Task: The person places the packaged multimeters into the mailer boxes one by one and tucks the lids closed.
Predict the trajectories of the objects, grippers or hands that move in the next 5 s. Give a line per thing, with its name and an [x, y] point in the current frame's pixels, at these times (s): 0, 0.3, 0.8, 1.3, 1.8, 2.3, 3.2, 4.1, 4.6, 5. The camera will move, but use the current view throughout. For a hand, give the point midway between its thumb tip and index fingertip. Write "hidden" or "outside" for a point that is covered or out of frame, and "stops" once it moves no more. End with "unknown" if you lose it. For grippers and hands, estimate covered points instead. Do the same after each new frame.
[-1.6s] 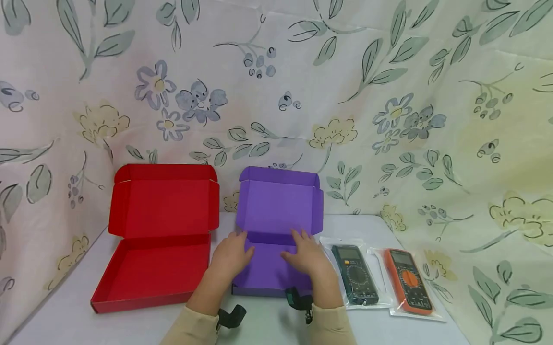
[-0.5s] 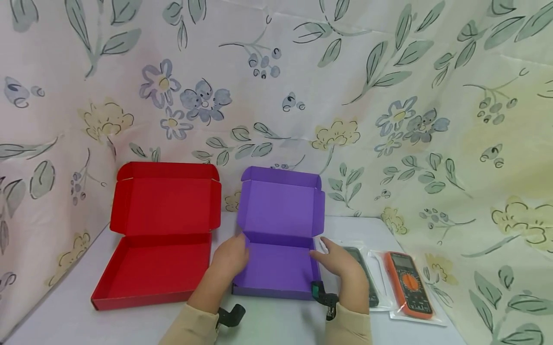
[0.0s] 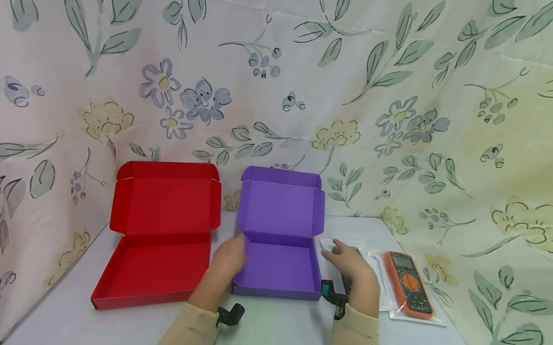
right hand: [328, 247] [335, 247] [344, 249] [354, 259] [354, 264] [351, 270] [349, 272] [350, 270] stops

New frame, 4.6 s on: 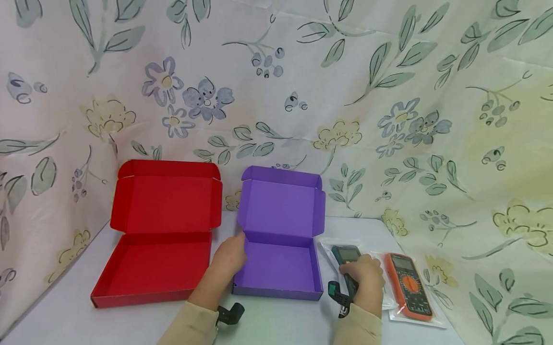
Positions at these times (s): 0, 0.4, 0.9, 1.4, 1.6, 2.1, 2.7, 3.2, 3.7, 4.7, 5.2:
bagged green multimeter: [354, 272] [354, 271] [357, 269] [360, 269] [360, 268] [356, 265] [345, 261] [331, 260] [316, 260] [298, 261] [293, 260]
right hand: [352, 268] [352, 267] [355, 263] [359, 265] [358, 264] [352, 260] [340, 256] [327, 255] [313, 256] [294, 261] [289, 262]

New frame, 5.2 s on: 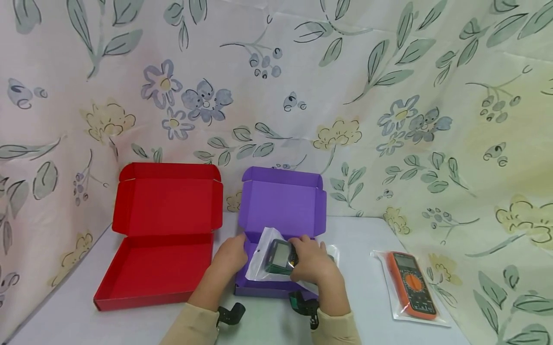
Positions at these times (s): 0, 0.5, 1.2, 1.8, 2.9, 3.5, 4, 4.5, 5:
bagged green multimeter: [294, 261] [290, 260] [286, 260] [283, 263] stops
right hand: [291, 262] [286, 261] [280, 259] [276, 260] [273, 264] stops

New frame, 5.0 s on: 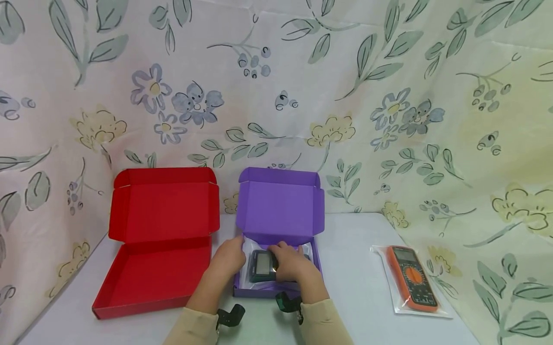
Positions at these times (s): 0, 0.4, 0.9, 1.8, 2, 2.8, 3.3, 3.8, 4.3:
left hand: [241, 247] [243, 247] [243, 248] [244, 246] [244, 246] [244, 239] [245, 233] [247, 230] [247, 227]
right hand: [271, 265] [272, 265] [272, 265] [267, 264] [265, 260] [280, 239] [296, 226] [312, 222] [313, 224]

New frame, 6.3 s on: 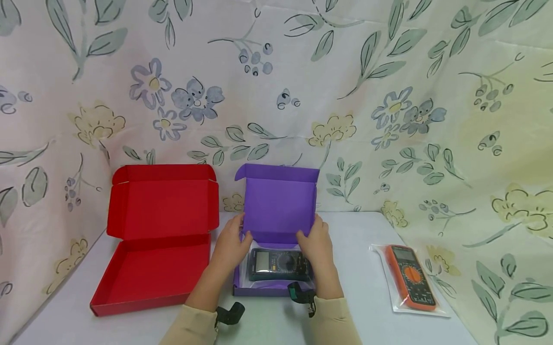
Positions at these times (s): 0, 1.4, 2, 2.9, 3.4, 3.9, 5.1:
purple mailer box: [278, 237] [279, 240] [279, 241] [279, 243] [278, 245] [278, 248] [278, 260]
left hand: [245, 224] [243, 223] [241, 224] [237, 229] [236, 231] [236, 232] [237, 243]
right hand: [308, 224] [310, 228] [314, 229] [319, 232] [318, 234] [319, 234] [321, 244]

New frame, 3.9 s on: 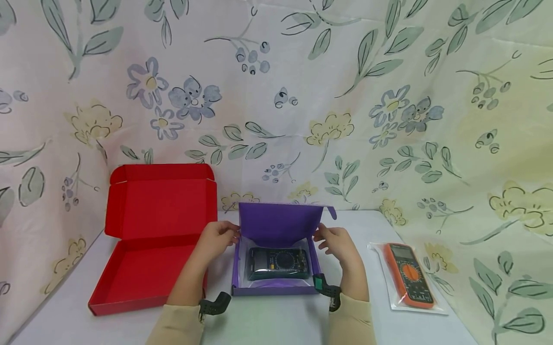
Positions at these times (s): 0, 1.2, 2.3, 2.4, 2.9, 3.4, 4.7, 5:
purple mailer box: [276, 247] [277, 259] [277, 261] [276, 261] [277, 261] [275, 256] [274, 246] [273, 244]
left hand: [234, 231] [235, 242] [234, 242] [236, 244] [237, 248] [236, 245] [239, 236] [238, 236]
right hand: [317, 233] [319, 243] [318, 249] [317, 249] [316, 249] [315, 245] [312, 240] [310, 240]

